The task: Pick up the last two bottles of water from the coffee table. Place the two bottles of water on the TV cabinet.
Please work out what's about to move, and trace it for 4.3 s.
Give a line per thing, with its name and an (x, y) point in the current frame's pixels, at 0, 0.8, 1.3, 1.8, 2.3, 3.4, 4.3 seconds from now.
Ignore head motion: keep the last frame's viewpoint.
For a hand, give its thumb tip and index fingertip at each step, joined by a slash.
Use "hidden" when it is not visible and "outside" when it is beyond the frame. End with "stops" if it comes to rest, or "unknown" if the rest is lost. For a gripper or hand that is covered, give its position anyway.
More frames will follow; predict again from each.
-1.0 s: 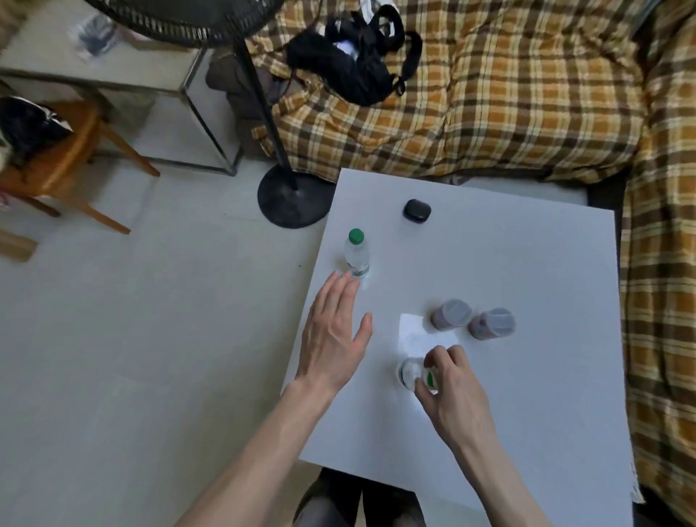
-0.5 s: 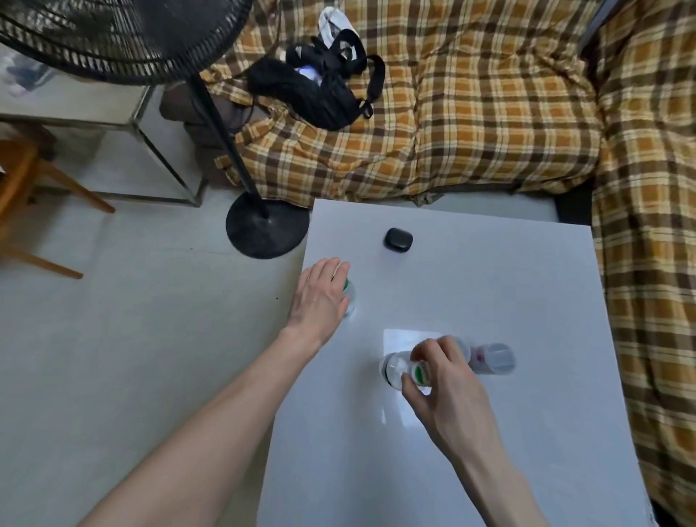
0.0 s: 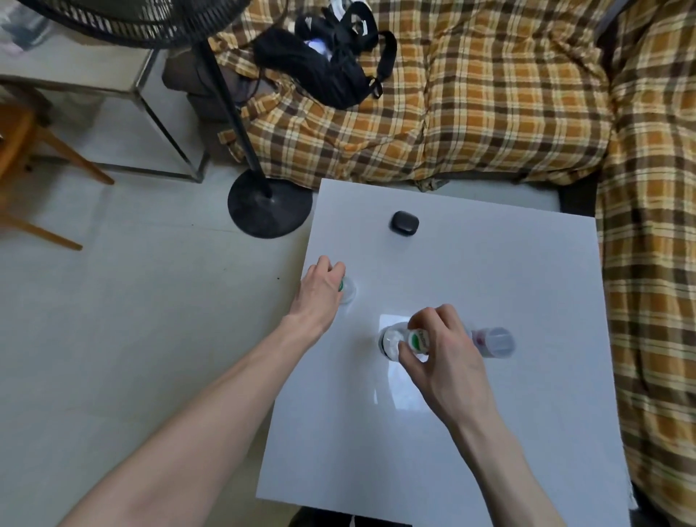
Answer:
water bottle with green cap: (344, 290) outside hidden hidden hidden hidden hidden
water bottle with white and green cap: (401, 342) (276, 518) outside hidden hidden hidden hidden
left hand: (337, 290)/(335, 282) outside unknown
right hand: (405, 342)/(414, 334) (268, 507)/(268, 482) outside unknown

